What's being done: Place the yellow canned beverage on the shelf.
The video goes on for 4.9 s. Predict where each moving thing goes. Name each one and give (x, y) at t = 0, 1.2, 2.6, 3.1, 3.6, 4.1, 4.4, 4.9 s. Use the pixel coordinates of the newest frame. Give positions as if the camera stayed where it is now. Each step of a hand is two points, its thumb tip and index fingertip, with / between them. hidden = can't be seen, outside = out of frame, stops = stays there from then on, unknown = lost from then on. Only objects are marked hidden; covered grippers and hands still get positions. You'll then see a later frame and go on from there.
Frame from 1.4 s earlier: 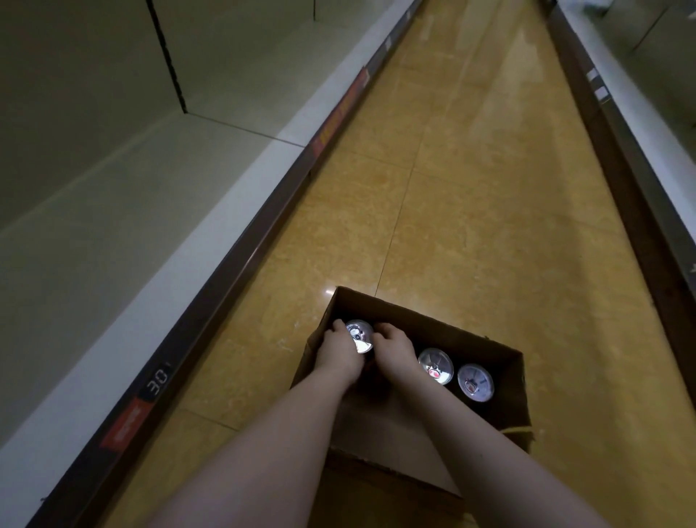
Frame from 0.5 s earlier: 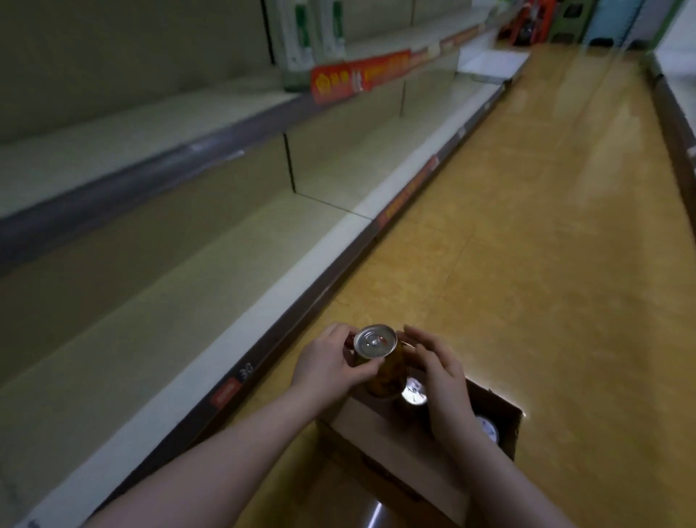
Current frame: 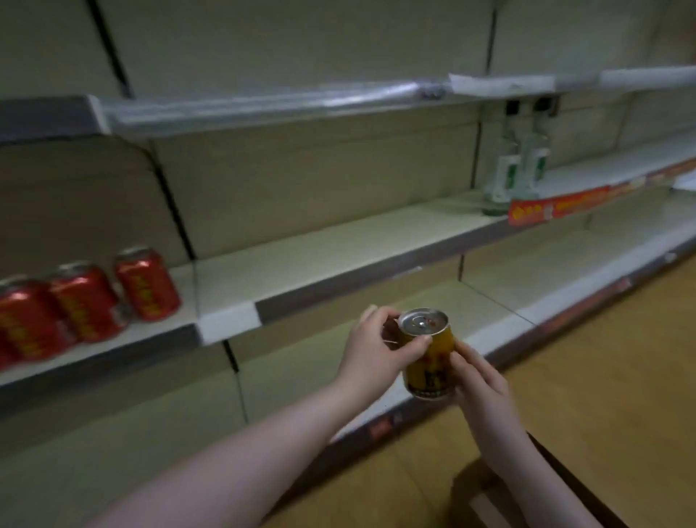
yellow drink can: (427, 355) (247, 265) (239, 272) stops
yellow drink can: (567, 522) (567, 522) (567, 522) (567, 522) (566, 521) (563, 521) (561, 512) (575, 431)
left hand: (433, 339)/(412, 322) (231, 245)/(222, 234) (407, 268)/(399, 249) (559, 397)/(554, 385) (556, 518)/(534, 479) outside/(550, 499) (556, 525)/(555, 487) (582, 408)/(565, 405)
right hand: (442, 356)/(435, 338) (251, 248)/(248, 242) (447, 276)/(430, 266) (612, 424)/(596, 408) (594, 527)/(590, 518) (589, 527)/(578, 518) (586, 521)/(575, 506) (610, 417)/(587, 399)

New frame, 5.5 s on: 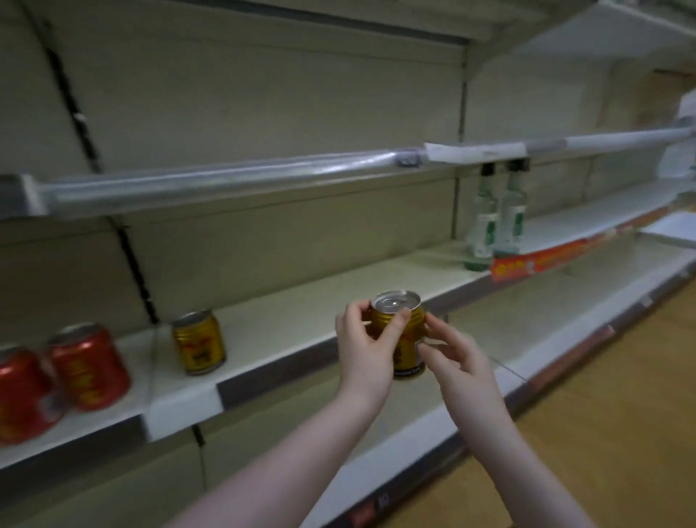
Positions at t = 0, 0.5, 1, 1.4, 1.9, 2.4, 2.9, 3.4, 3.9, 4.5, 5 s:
yellow drink can: (399, 333) (265, 300) (253, 322) (247, 325) stops
yellow drink can: outside outside outside outside outside outside outside outside outside (565, 467) (435, 334)
left hand: (406, 308)/(385, 307) (249, 297)/(247, 284) (240, 335)/(234, 313) (241, 344)/(232, 324) (353, 335)/(354, 329) (571, 464)/(575, 462) outside outside outside (567, 472)/(536, 427) (450, 349)/(422, 317)
right hand: (418, 341)/(418, 311) (256, 321)/(278, 283) (243, 334)/(266, 306) (238, 337)/(269, 300) (370, 331)/(370, 311) (612, 488)/(610, 468) outside outside outside (571, 487)/(579, 446) (432, 355)/(449, 314)

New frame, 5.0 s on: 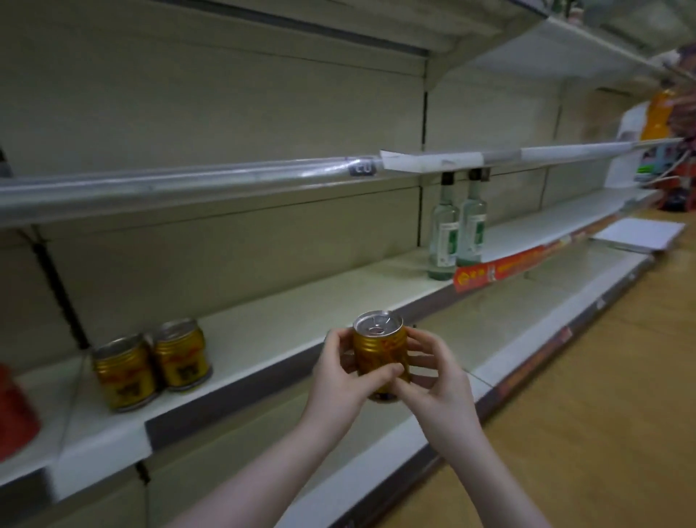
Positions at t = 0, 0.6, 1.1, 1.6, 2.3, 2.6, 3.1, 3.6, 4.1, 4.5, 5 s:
yellow drink can: (381, 355) (289, 311) (255, 324) (230, 331) (230, 341) stops
yellow drink can: outside outside outside outside outside outside outside outside outside outside (550, 496)
left hand: (400, 369)/(371, 335) (302, 318)/(276, 294) (250, 339)/(237, 310) (236, 349)/(212, 323) (281, 348)/(278, 321) (376, 342)/(370, 323) (587, 519)/outside outside outside outside (556, 510)/(528, 453)
right hand: (382, 376)/(398, 331) (299, 330)/(307, 292) (243, 341)/(265, 310) (222, 348)/(241, 310) (310, 321)/(308, 298) (400, 333)/(393, 314) outside outside outside outside (597, 468)/(587, 454)

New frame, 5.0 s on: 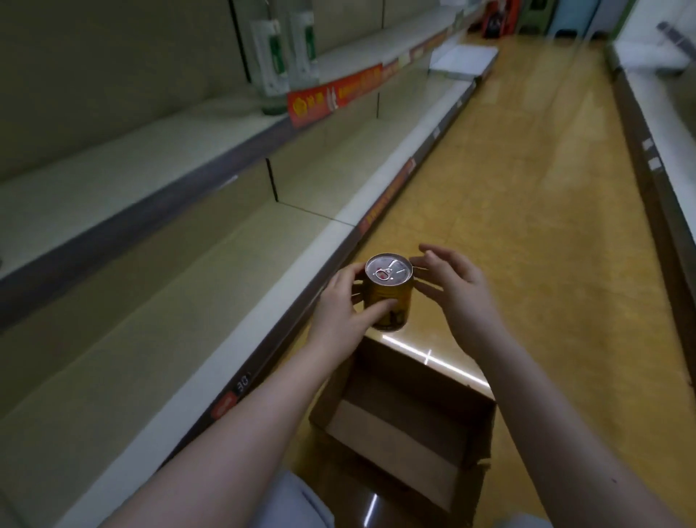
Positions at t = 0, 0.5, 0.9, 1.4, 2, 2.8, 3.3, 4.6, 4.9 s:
yellow drink can: (388, 291) (167, 182) outside outside (5, 205) (7, 214) stops
left hand: (395, 300)/(373, 264) (190, 186)/(154, 150) outside outside outside (172, 113)/(197, 115) unknown
right hand: (424, 255)/(417, 248) (207, 195)/(209, 163) (3, 169)/(20, 125) (2, 189)/(23, 149) (5, 204)/(38, 143) (233, 123)/(213, 107) unknown

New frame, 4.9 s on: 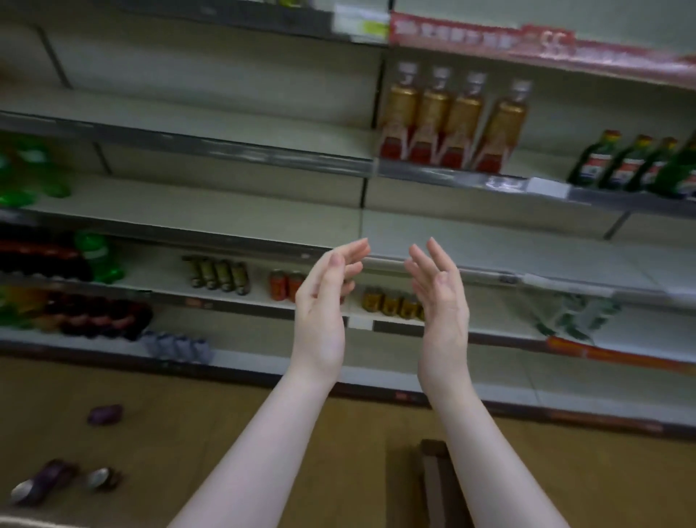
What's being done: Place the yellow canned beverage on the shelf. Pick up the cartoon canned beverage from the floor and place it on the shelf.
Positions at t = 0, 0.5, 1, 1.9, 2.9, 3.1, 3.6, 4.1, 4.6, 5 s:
red cartoon can with black-haired face: (57, 474) (57, 474) (57, 474) (57, 474) (52, 470) (55, 471) (56, 459) outside outside outside
red cartoon can with blue-hat face: (106, 415) (106, 415) (106, 415) (106, 415) (100, 415) (106, 413) (90, 417) (16, 380) outside outside
left hand: (337, 253)/(368, 242) outside outside outside (68, 463)/(55, 463) (73, 467)/(61, 458) (75, 448)/(64, 447) (17, 407)/outside outside outside
right hand: (436, 275)/(424, 240) outside outside outside (101, 415)/(104, 406) (104, 420)/(110, 403) (85, 426)/(93, 408) (12, 390)/(24, 370) outside outside

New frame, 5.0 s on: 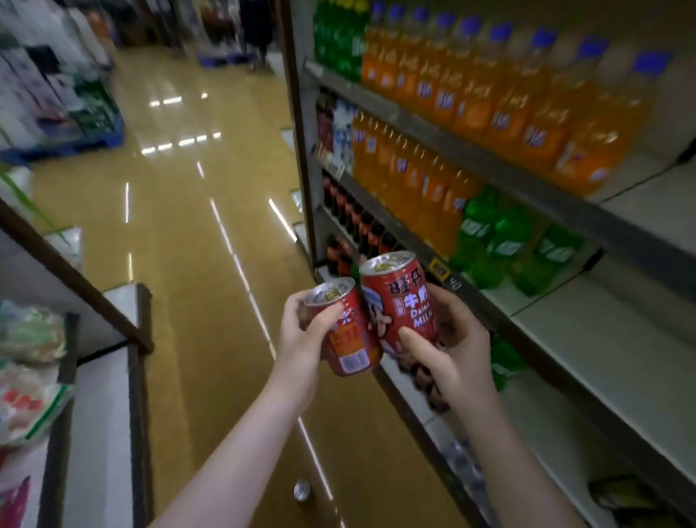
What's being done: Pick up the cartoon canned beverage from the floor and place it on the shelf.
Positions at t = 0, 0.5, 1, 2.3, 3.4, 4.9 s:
red cartoon can with black-haired face: (343, 328) (385, 442) hidden hidden hidden hidden
red cartoon can with blue-hat face: (399, 304) (525, 474) hidden hidden hidden hidden
left hand: (345, 310)/(333, 293) (405, 411)/(461, 367) unknown
right hand: (396, 330)/(417, 284) outside/(553, 429) unknown

